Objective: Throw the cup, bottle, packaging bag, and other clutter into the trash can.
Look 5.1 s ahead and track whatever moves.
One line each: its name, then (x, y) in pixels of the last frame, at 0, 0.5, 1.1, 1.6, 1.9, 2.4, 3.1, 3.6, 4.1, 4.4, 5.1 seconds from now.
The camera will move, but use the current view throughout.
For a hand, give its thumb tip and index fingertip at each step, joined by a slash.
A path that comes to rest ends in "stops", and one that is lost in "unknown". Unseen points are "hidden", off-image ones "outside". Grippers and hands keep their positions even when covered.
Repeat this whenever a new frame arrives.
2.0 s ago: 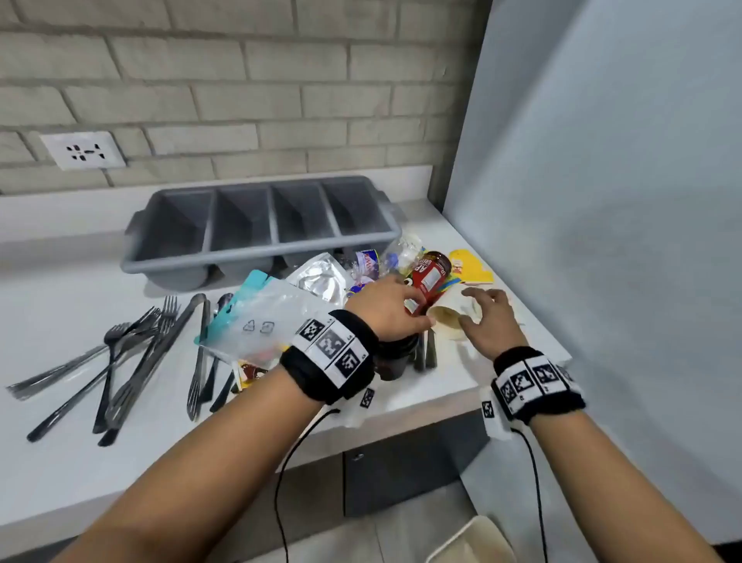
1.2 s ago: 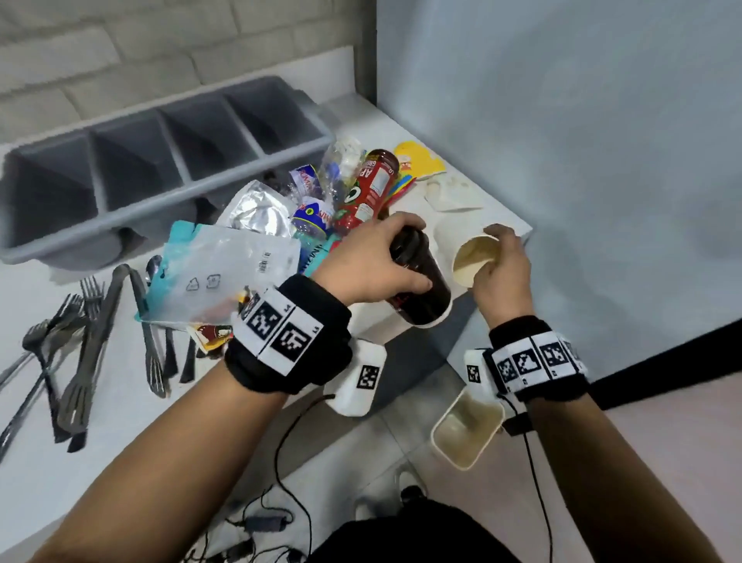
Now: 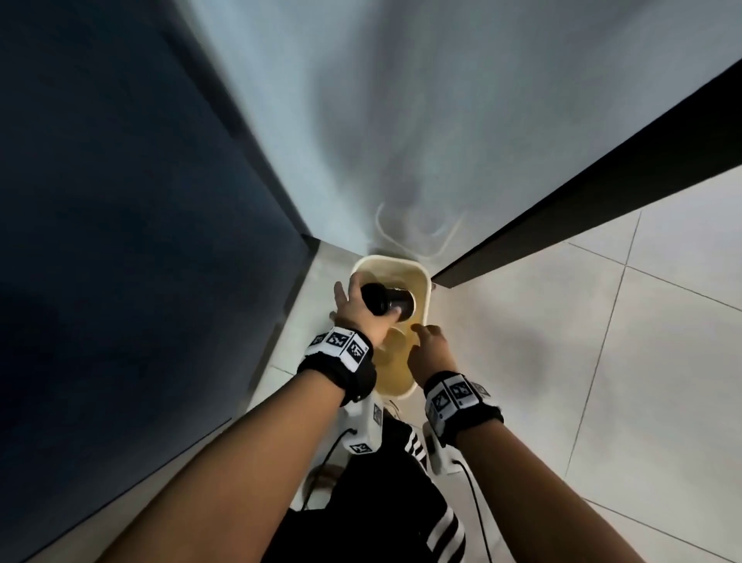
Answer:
red ketchup bottle: hidden hidden hidden hidden hidden hidden hidden hidden (359, 349) (367, 330) (377, 320)
white paper napkin: hidden hidden hidden hidden hidden hidden hidden hidden (423, 384) (403, 361) (385, 414)
plain yellow wrapper: hidden hidden hidden hidden hidden hidden hidden hidden (453, 336) (425, 336) (404, 378)
left hand: (396, 313)/(360, 275) (362, 286)/(354, 263) unknown
right hand: (422, 349)/(413, 324) (440, 321)/(418, 301) unknown

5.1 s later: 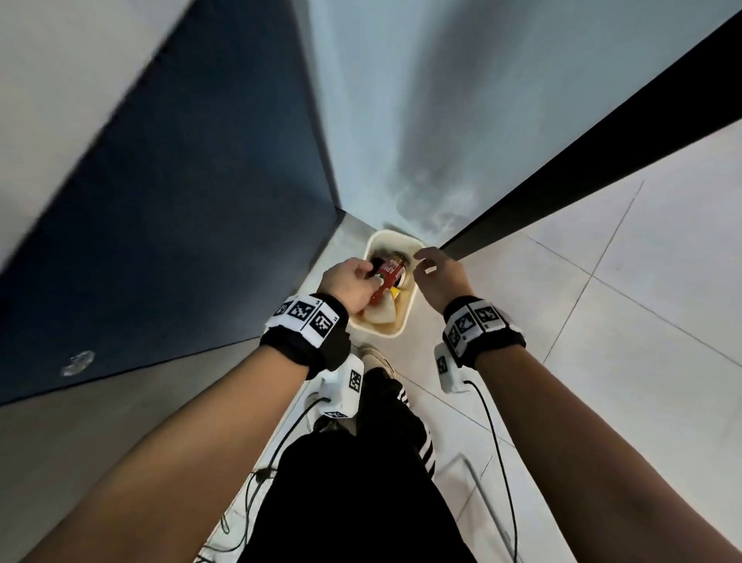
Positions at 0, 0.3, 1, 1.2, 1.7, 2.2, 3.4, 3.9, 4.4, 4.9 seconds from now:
brown and red snack wrapper: hidden hidden hidden hidden hidden hidden (367, 290) (377, 284) (366, 310) (366, 310)
clear water bottle with blue cap: hidden hidden hidden hidden outside hidden (470, 257) (406, 272) (397, 277) (397, 277)
left hand: (379, 278)/(374, 267) (239, 134)/(253, 96) unknown
right hand: (420, 266)/(412, 255) (371, 194)/(348, 175) unknown

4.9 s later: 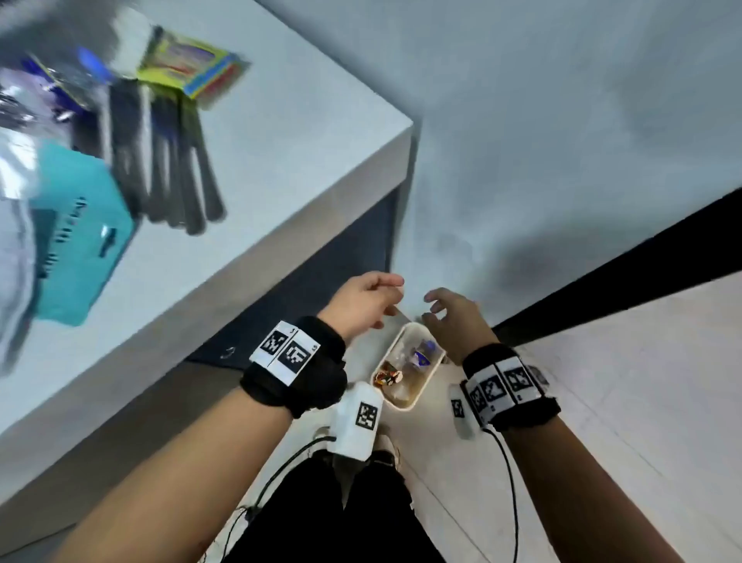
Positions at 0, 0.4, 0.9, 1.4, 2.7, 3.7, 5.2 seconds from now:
white and teal pouch: (12, 273) (12, 273) outside outside outside (311, 166) (410, 352)
silver and teal foil pouch: (58, 215) (58, 215) (58, 215) (8, 162) (93, 240) (315, 309) (403, 345)
yellow striped snack packet: (188, 66) (188, 66) (188, 66) (188, 66) (168, 59) (436, 142) (419, 364)
left hand: (399, 292)/(407, 281) (190, 191)/(205, 167) outside outside/(14, 300) outside (235, 212)/(234, 191) (399, 367)/(399, 349)
right hand: (427, 313)/(422, 298) (305, 189)/(298, 172) (29, 180)/(41, 145) (12, 160)/(23, 160) (172, 57)/(198, 38) (403, 187)/(420, 173) (407, 380)/(408, 380)

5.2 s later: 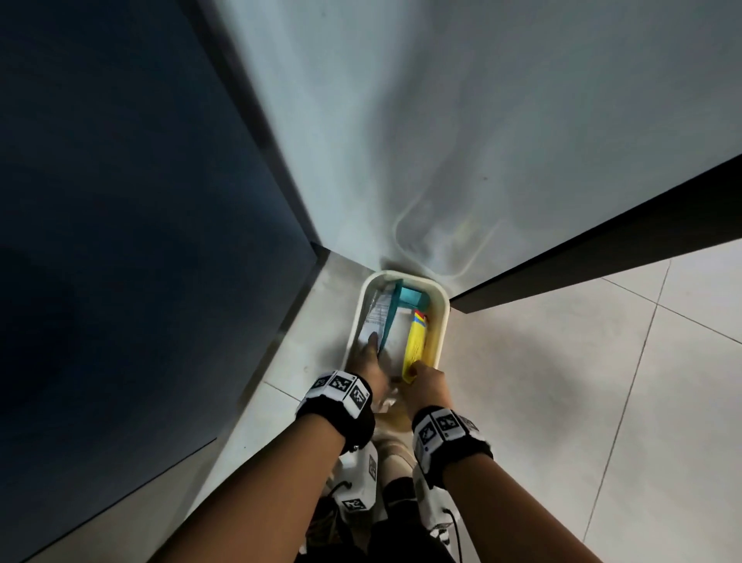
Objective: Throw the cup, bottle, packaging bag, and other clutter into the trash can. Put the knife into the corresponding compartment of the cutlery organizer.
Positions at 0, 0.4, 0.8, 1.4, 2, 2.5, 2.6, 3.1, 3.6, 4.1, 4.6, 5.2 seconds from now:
yellow striped snack packet: (415, 344) (413, 351) (407, 385) stops
clear water bottle with blue cap: hidden hidden hidden hidden hidden hidden hidden hidden hidden (368, 430) (378, 340) (380, 349)
white paper napkin: hidden hidden hidden hidden hidden hidden hidden hidden hidden (488, 361) (410, 346) (421, 345)
left hand: (382, 366)/(372, 330) (384, 365)/(348, 329) (395, 345)/(384, 318) unknown
right hand: (403, 381)/(404, 379) (412, 384)/(423, 368) (466, 375)/(454, 345) unknown

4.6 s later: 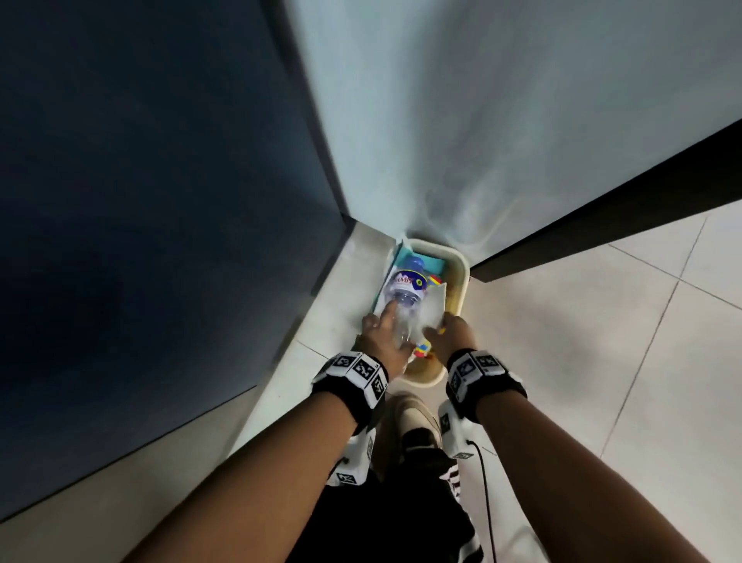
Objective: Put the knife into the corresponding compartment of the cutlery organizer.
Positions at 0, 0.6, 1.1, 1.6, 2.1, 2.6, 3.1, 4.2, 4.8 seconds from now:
left hand: (414, 348)/(399, 306) (408, 318)/(399, 298) unknown
right hand: (427, 329)/(439, 326) (462, 320)/(466, 300) unknown

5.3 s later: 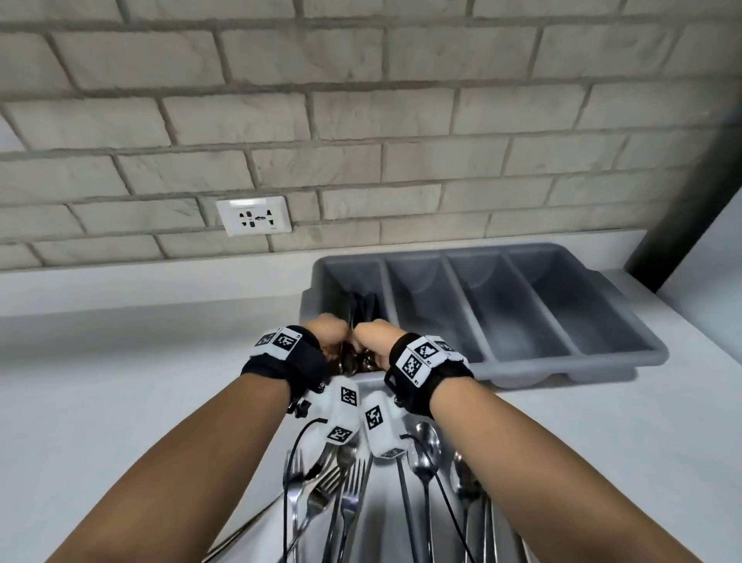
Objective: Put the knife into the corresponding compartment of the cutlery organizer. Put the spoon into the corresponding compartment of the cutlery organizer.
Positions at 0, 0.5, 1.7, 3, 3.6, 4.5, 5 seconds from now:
bunch of metal spoons: (454, 488) (454, 488) (468, 494) (499, 474) (534, 487) (514, 293) (490, 289)
metal tongs: (388, 499) (388, 499) (394, 494) (445, 537) (476, 534) (445, 316) (438, 290)
left hand: (350, 335)/(363, 343) (345, 333)/(343, 342) outside/(374, 490) outside outside/(436, 556) (454, 319)/(446, 329) (504, 276)/(469, 277)
right hand: (357, 351)/(355, 348) (364, 338)/(363, 338) (416, 561)/(480, 522) (558, 530)/(543, 510) (596, 530)/(578, 509) (551, 327)/(545, 323) (511, 310)/(511, 311)

